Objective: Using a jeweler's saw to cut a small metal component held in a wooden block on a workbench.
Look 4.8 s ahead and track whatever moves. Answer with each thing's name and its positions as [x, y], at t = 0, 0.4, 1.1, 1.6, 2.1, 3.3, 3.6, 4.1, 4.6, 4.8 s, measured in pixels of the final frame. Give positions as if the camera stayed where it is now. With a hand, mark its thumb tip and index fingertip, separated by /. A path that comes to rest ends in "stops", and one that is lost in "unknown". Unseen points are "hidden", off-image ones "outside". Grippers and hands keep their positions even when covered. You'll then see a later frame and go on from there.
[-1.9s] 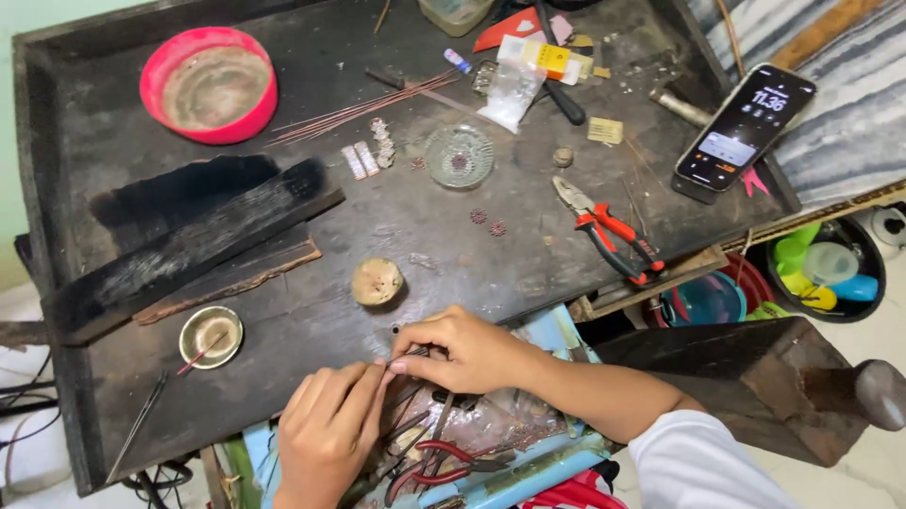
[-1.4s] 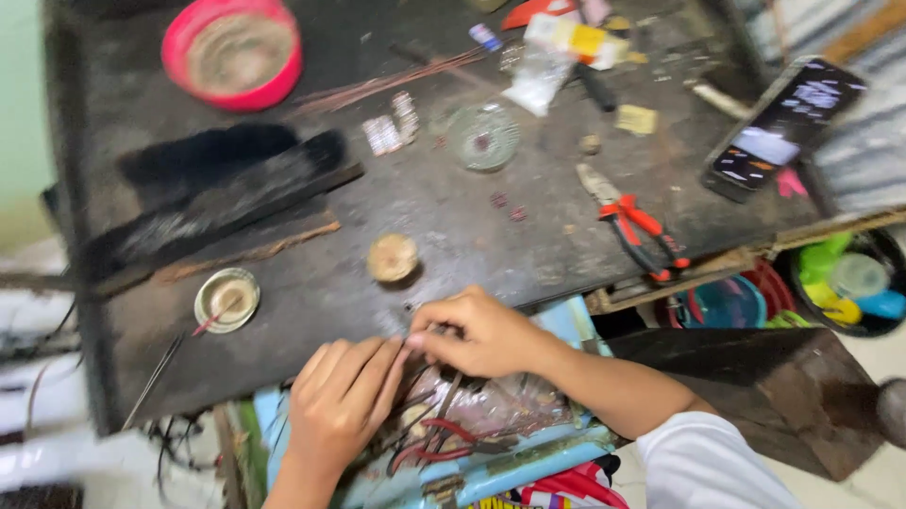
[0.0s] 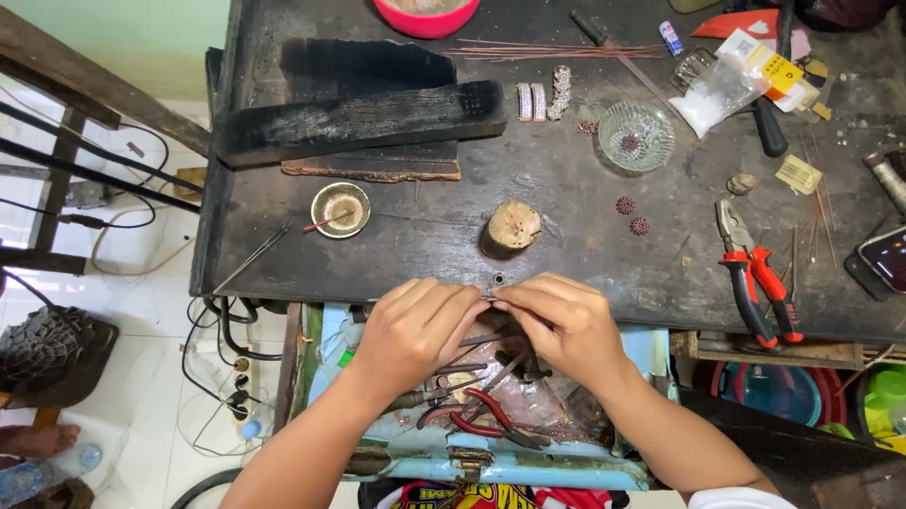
jeweler's saw: [470, 368] [470, 368] [456, 363] [464, 277] [555, 266] [531, 288] [532, 266] [542, 257] [523, 264] [533, 248]
thin metal rod with copper coil: [487, 298] [537, 237] [500, 212] [506, 213] [502, 208] [494, 206] stops
left hand: [482, 301]/[480, 294] [450, 376]/[444, 352] [421, 432]/[416, 412] [468, 381]/[480, 345] [505, 321]/[508, 277] [480, 370]/[479, 328] [484, 340]/[486, 303] [494, 332]/[500, 293] [480, 366]/[489, 316] [490, 340]/[496, 296]
right hand: [502, 296]/[493, 298] [574, 256]/[569, 256] [553, 240]/[552, 238] [551, 241]/[557, 250] [546, 244]/[549, 243] stops

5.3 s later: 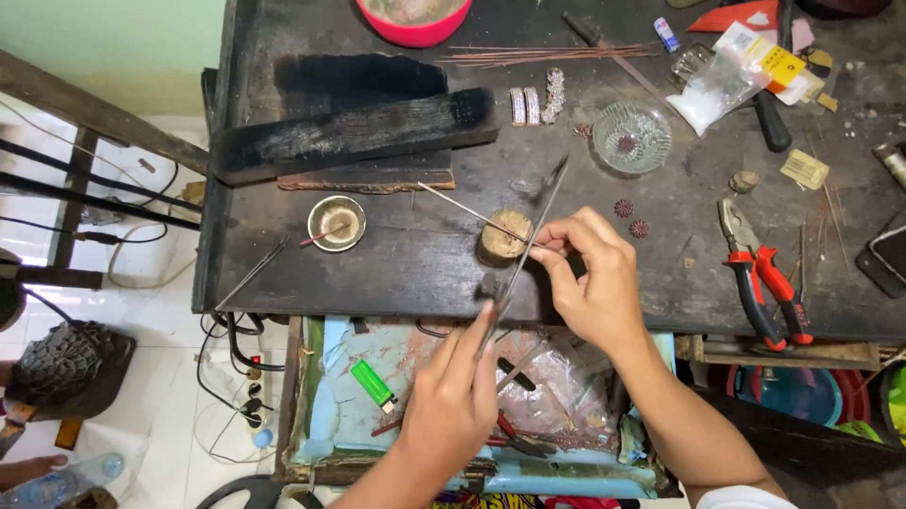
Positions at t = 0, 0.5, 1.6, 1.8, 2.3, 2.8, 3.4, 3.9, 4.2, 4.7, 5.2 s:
jeweler's saw: [521, 260] [509, 281] [519, 262] [502, 287] [522, 255] [516, 276] [530, 243] [510, 279] [510, 286] [531, 243] [509, 283]
left hand: [489, 354]/[489, 307] [487, 367]/[484, 321] [497, 351]/[491, 304] [487, 375]/[482, 325] [496, 346]/[492, 299] [484, 376]/[480, 322] [490, 348]/[488, 300] [480, 375]/[481, 321] [479, 377]/[477, 341] [496, 346]/[493, 296] [482, 380]/[482, 323]

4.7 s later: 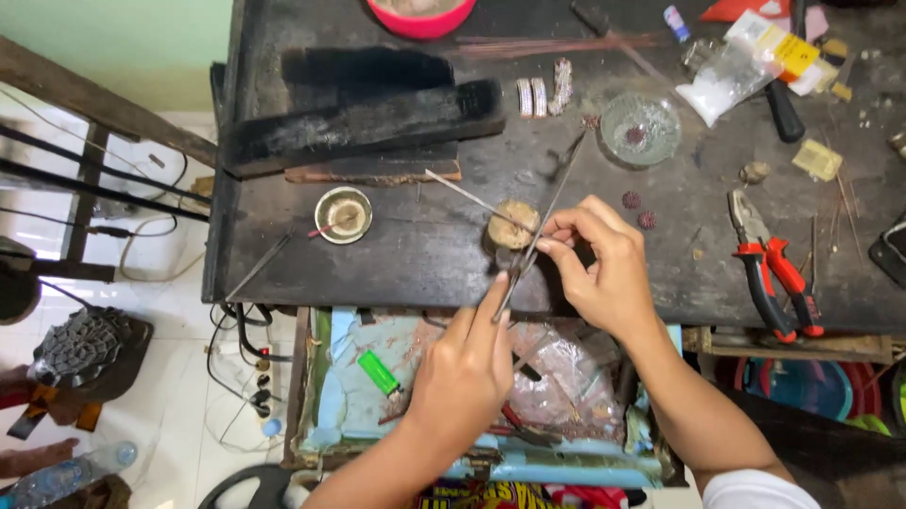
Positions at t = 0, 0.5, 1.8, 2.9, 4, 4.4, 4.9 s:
jeweler's saw: [539, 230] [517, 271] [524, 259] [478, 270] [529, 248] [525, 250] [495, 319]
left hand: [503, 334]/[500, 284] [490, 367]/[489, 311] [497, 353]/[492, 296] [461, 373]/[472, 344] [492, 331]/[496, 277] [493, 343]/[493, 289] [465, 414]/[470, 372]

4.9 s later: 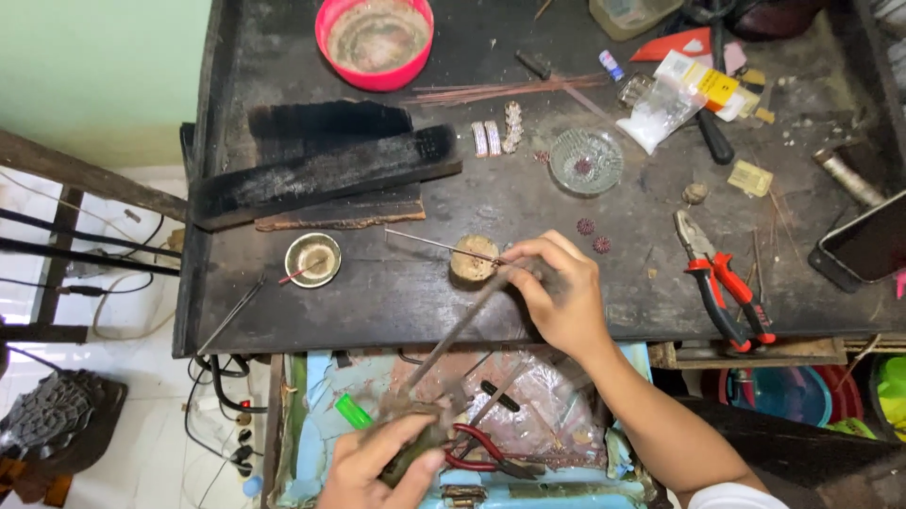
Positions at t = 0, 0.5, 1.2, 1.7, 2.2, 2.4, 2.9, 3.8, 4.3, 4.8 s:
jeweler's saw: [460, 356] [463, 393] stops
thin metal rod with copper coil: [447, 246] [469, 349] [449, 308] [454, 308] [457, 306] [457, 313] [461, 325] [458, 329] [460, 328] [466, 329]
ribbed clear glass dish: [585, 163] [585, 163] [585, 163] [606, 158] [618, 153] stops
left hand: [439, 454]/[442, 411] [420, 413]/[421, 389] [418, 325]/[426, 315] [423, 324]/[430, 315] [422, 326]/[429, 316] [425, 331]/[432, 321] [434, 339]/[441, 329] [438, 336]/[448, 331] [441, 338]/[451, 331] [451, 343]/[462, 332]
right hand: [506, 264]/[506, 258] [516, 307]/[510, 299] [547, 222]/[591, 165] [582, 177]/[636, 126] [497, 307]/[501, 287] [482, 329]/[487, 308] [484, 330]/[481, 320] [482, 325]/[477, 323] [480, 326]/[481, 322] [469, 333]/[471, 316]

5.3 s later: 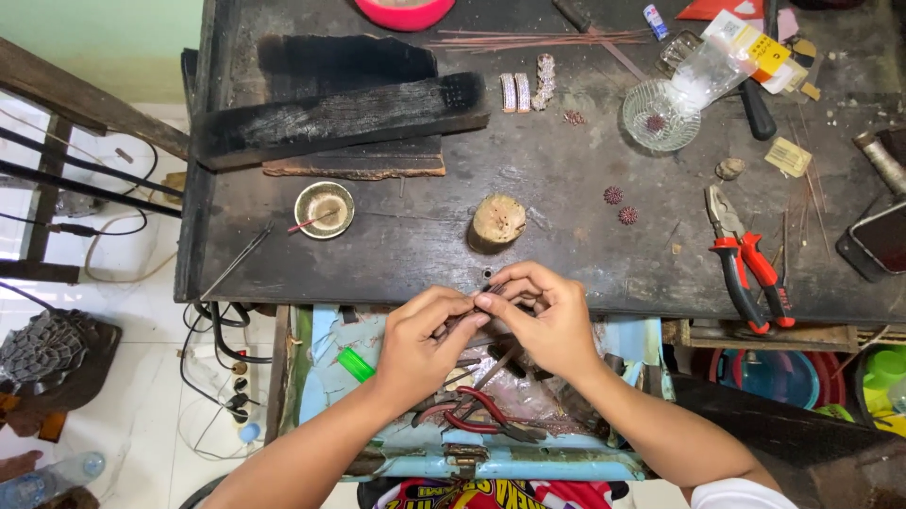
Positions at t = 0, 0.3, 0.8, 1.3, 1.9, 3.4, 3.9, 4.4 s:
left hand: [480, 316]/[478, 309] [462, 304]/[468, 296] [460, 302]/[464, 297] [467, 318]/[472, 312] [475, 323]/[482, 305] [459, 301]/[473, 303] [461, 304]/[469, 303] [467, 308]/[477, 311]
right hand: [484, 298]/[491, 281] [483, 300]/[482, 284] [485, 301]/[483, 287] [483, 301]/[482, 303] [495, 294]/[496, 285] [490, 296]/[486, 291] [490, 309]/[493, 273] [489, 313]/[486, 297]

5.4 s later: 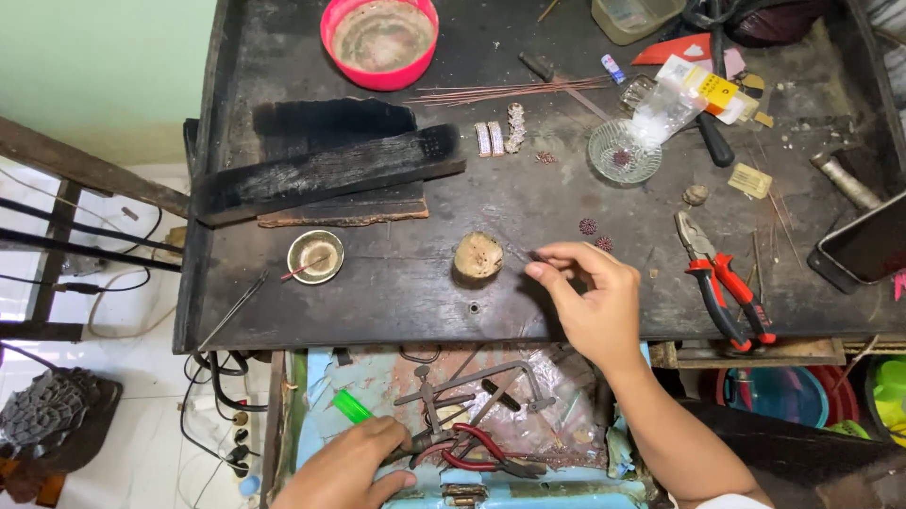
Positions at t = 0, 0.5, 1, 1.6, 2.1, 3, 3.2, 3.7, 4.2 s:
jeweler's saw: [467, 392] [454, 404] [523, 301] [527, 292] [512, 318] [455, 291] [460, 295] [472, 304] [478, 301]
thin metal rod with copper coil: [510, 247] [480, 253] [476, 251] [475, 249] [477, 252] stops
left hand: [419, 475]/[409, 457] [392, 470]/[404, 460] [466, 373]/[473, 324] [477, 360]/[479, 308] [467, 388]/[469, 333] [445, 367]/[440, 329] [446, 370]/[443, 330] [447, 377]/[448, 333] [448, 380]/[449, 334]
right hand: [532, 268]/[536, 262] [508, 272]/[511, 267] [508, 269]/[514, 272] [505, 270]/[517, 273] [505, 270]/[516, 275] [508, 269]/[507, 263] stops

